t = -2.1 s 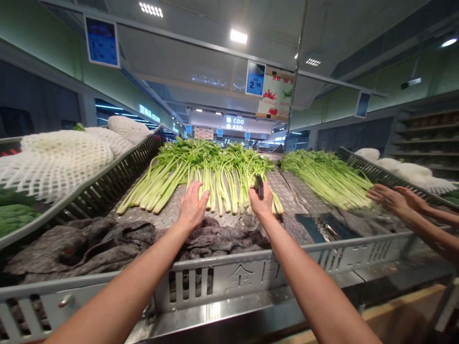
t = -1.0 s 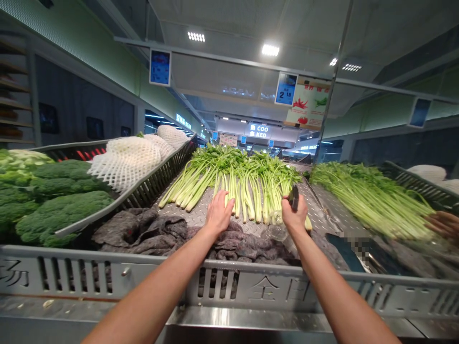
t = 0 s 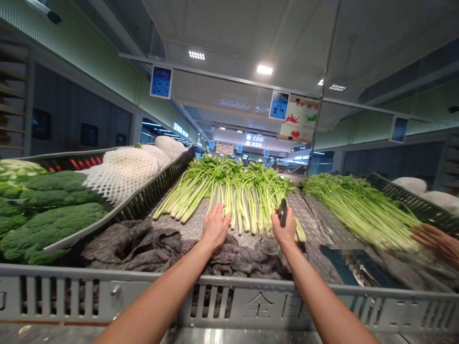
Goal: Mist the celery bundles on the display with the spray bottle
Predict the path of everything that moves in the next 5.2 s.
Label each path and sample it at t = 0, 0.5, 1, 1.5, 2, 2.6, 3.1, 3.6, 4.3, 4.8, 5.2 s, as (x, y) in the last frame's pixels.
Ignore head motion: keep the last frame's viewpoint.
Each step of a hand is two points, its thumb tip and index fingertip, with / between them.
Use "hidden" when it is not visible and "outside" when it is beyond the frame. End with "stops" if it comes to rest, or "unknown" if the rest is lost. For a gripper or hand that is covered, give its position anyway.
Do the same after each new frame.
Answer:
clear spray bottle with black trigger: (277, 229) (251, 228) (242, 232) (228, 223) (227, 224) (224, 226) (218, 223) (201, 219) stops
left hand: (229, 214)/(227, 206) (254, 244)/(250, 217) (250, 230)/(248, 211) (236, 218)/(233, 210) (235, 223)/(235, 208) (234, 221)/(233, 210) (226, 216)/(224, 206) (212, 214)/(209, 205) stops
right hand: (275, 214)/(277, 210) (249, 211)/(252, 207) (233, 227)/(239, 203) (259, 213)/(262, 198) (268, 226)/(270, 223) (270, 231)/(271, 227) (270, 230)/(272, 225) (270, 229)/(272, 224) (270, 229)/(272, 225) (270, 229)/(271, 224) (267, 228)/(268, 224)

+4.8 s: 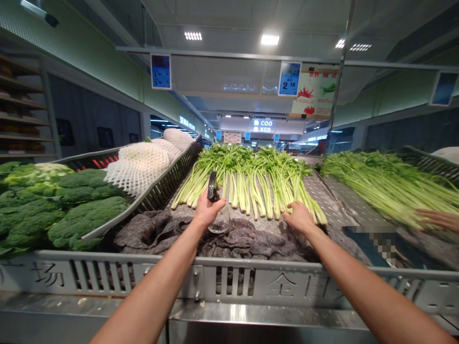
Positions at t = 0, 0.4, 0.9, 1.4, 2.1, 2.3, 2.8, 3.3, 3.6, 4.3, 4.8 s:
clear spray bottle with black trigger: (216, 206) (217, 207) (218, 208) (222, 212) (222, 209) (224, 213) (228, 215) (228, 214) (217, 205) (218, 207) (223, 211)
left hand: (225, 201)/(222, 191) (226, 201)/(222, 191) (226, 203)/(225, 192) (230, 205)/(228, 198) (230, 204)/(230, 198) (233, 208)/(234, 200) (239, 211)/(238, 198) (239, 209)/(239, 204) (224, 197)/(221, 192) (226, 202)/(222, 190) (232, 207)/(230, 194)
right hand: (286, 212)/(287, 208) (283, 212)/(284, 207) (297, 201)/(298, 195) (295, 211)/(295, 204) (296, 212)/(296, 206) stops

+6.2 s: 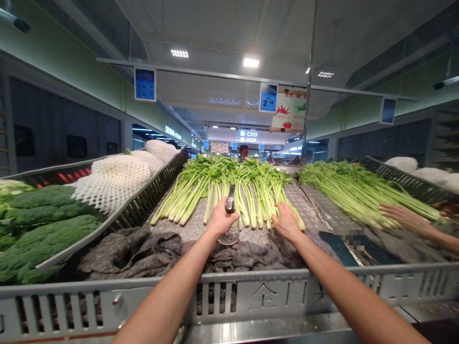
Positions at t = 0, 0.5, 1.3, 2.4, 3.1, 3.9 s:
clear spray bottle with black trigger: (229, 218) (231, 217) (240, 208) (238, 216) (253, 212) (280, 218)
left hand: (236, 213)/(235, 204) (238, 212)/(236, 204) (247, 207)/(247, 195) (249, 213)/(249, 200) (261, 207)/(258, 197) (289, 217)/(283, 201)
right hand: (275, 214)/(274, 206) (253, 203)/(250, 200) (234, 229)/(238, 203) (236, 235)/(237, 211) (250, 230)/(255, 206) (277, 237)/(284, 217)

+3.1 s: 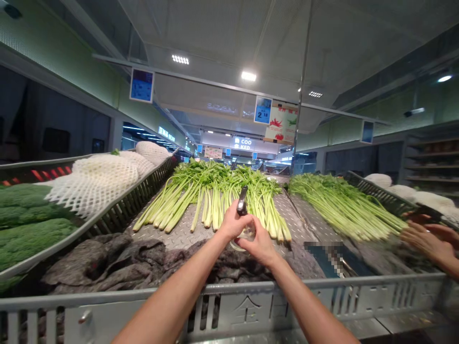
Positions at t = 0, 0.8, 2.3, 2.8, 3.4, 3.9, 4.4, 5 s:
clear spray bottle with black trigger: (242, 222) (268, 229) (246, 218) (223, 218) (219, 220) stops
left hand: (250, 217)/(248, 207) (276, 227)/(271, 212) (250, 216)/(247, 202) (230, 212)/(227, 202) (229, 213)/(222, 200) (228, 213)/(222, 202) (228, 212)/(222, 202) (227, 215)/(219, 198)
right hand: (237, 240)/(244, 215) (263, 248)/(272, 227) (237, 238)/(246, 216) (223, 233)/(230, 212) (218, 237)/(223, 215) stops

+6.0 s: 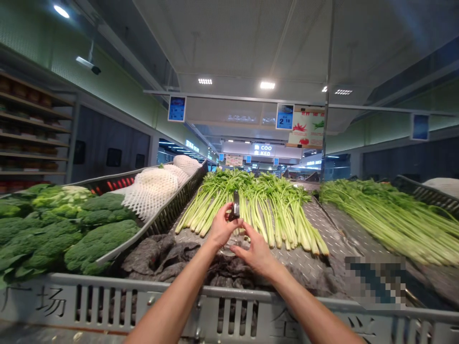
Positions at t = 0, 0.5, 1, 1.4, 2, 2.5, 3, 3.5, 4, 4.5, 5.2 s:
clear spray bottle with black trigger: (235, 225) (211, 229) (220, 226) (236, 225) (262, 230) (263, 237) (263, 238) (266, 239) (266, 237) (295, 238) (296, 241)
left hand: (243, 219)/(235, 204) (221, 220)/(216, 208) (231, 218)/(226, 207) (245, 219)/(238, 205) (271, 225)/(260, 208) (270, 233)/(260, 214) (270, 234)/(261, 215) (273, 236)/(263, 215) (276, 235)/(265, 217) (307, 237)/(293, 214) (306, 240)/(294, 217)
right hand: (233, 247)/(237, 221) (211, 253)/(216, 224) (221, 250)/(227, 224) (236, 250)/(242, 224) (262, 252)/(266, 227) (261, 256)/(262, 235) (262, 257)/(264, 235) (265, 258)/(266, 237) (266, 258)/(266, 234) (292, 259)/(298, 235) (292, 262)/(299, 238)

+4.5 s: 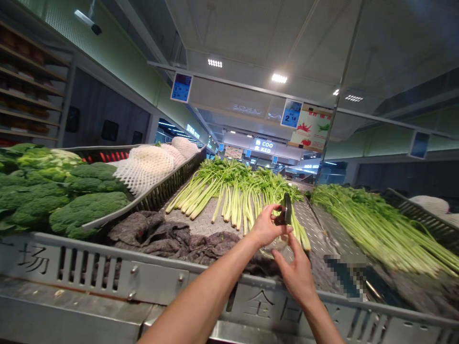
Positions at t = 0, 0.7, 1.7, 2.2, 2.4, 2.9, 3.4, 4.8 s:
clear spray bottle with black trigger: (282, 230) (282, 233) (250, 204) (238, 202) (238, 200) (235, 201) (231, 201) (278, 227)
dark gray cloth: (240, 256) (240, 256) (240, 256) (251, 257) (240, 257) (258, 257) (235, 257) (255, 264)
left hand: (293, 230)/(284, 208) (292, 233)/(284, 211) (261, 200)/(251, 192) (245, 196)/(236, 188) (247, 195)/(237, 186) (243, 195)/(233, 186) (241, 194)/(231, 185) (264, 230)/(259, 207)
right hand: (275, 249)/(285, 229) (275, 252)/(285, 231) (269, 249)/(267, 236) (278, 248)/(278, 250) (255, 260)/(251, 257) (285, 251)/(280, 246) (236, 267)/(225, 243) (275, 210)/(279, 206)

